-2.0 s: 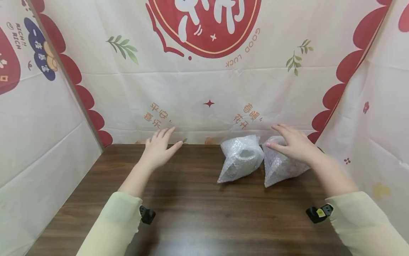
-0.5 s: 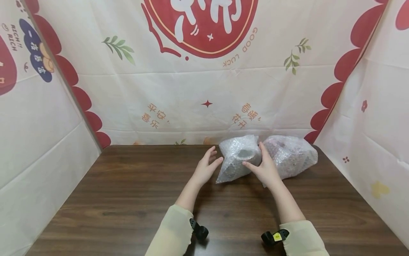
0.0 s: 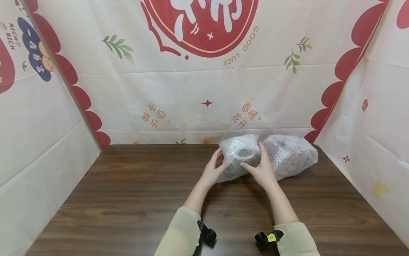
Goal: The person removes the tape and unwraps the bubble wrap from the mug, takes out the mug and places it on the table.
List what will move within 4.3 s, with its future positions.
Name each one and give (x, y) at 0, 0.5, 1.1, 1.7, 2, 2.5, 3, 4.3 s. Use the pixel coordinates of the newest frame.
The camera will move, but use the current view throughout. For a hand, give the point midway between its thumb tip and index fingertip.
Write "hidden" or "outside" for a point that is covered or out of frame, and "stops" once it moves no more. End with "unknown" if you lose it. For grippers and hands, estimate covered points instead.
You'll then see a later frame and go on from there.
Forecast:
bubble wrap sheet: (239, 156) (239, 156) (239, 156) (239, 156) (238, 155) (238, 153) (240, 149) (231, 158)
left hand: (232, 154) (233, 155) (234, 155) (233, 155) (233, 154) (232, 151) (233, 149) (223, 157)
right hand: (257, 152) (257, 152) (256, 152) (255, 152) (255, 152) (254, 149) (257, 147) (249, 156)

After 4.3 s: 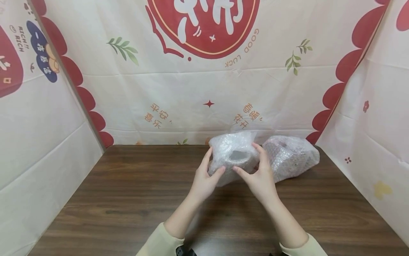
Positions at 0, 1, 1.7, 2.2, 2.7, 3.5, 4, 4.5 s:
beige ceramic mug: (236, 161) (228, 179) (224, 191) (224, 193) stops
bubble wrap sheet: (233, 157) (225, 175) (222, 188) (221, 190) (220, 190) stops
left hand: (225, 157) (218, 175) (215, 187) (214, 188) (213, 188) (211, 184) (218, 177) (221, 178)
right hand: (250, 155) (244, 174) (241, 186) (241, 188) (240, 188) (245, 182) (245, 176) (240, 179)

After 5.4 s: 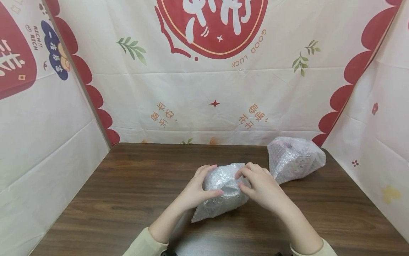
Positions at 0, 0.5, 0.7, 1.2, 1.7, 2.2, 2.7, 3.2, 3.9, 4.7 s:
right hand: (244, 183) (246, 183) (246, 183) (243, 180) (249, 178) (250, 183) (250, 185) (254, 184) (262, 177) (265, 173)

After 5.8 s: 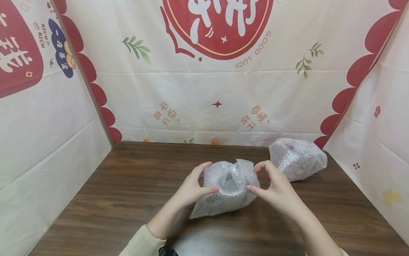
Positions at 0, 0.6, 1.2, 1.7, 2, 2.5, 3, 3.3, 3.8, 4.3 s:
bubble wrap sheet: (228, 188) (228, 189) (230, 191) (232, 191) (232, 191) (232, 193) stops
left hand: (222, 175) (215, 172) (202, 169) (202, 177) (198, 180) (193, 186) (189, 192) (189, 193) (184, 199) (201, 193)
right hand: (259, 179) (271, 168) (288, 166) (298, 170) (299, 175) (299, 179) (300, 186) (300, 185) (303, 179) (302, 185)

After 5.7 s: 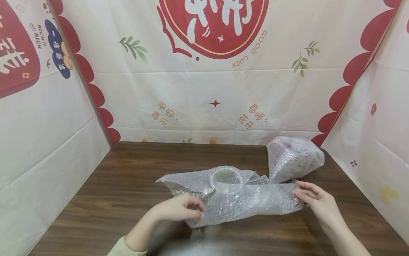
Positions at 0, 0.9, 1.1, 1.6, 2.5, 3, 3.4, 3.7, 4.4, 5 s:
bubble wrap sheet: (231, 198) (232, 211) (232, 212) (232, 212) (232, 212) (232, 212) (232, 212) (231, 211) (229, 210) (225, 210)
left hand: (209, 216) (209, 215) (208, 209) (206, 198) (200, 181) (202, 177) (199, 175) (195, 173) (179, 169) (169, 173)
right hand: (301, 187) (299, 198) (299, 202) (296, 202) (286, 231) (281, 227) (280, 221) (280, 217) (276, 208) (273, 204)

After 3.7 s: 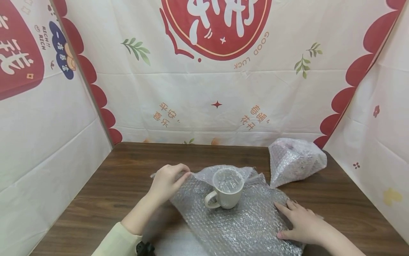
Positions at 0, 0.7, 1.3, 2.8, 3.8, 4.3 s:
bubble wrap sheet: (233, 213) (230, 211) (227, 211) stops
left hand: (196, 174) (181, 170) (171, 174) (159, 194) (192, 177) (190, 183)
right hand: (282, 219) (278, 210) (275, 205) (281, 219) stops

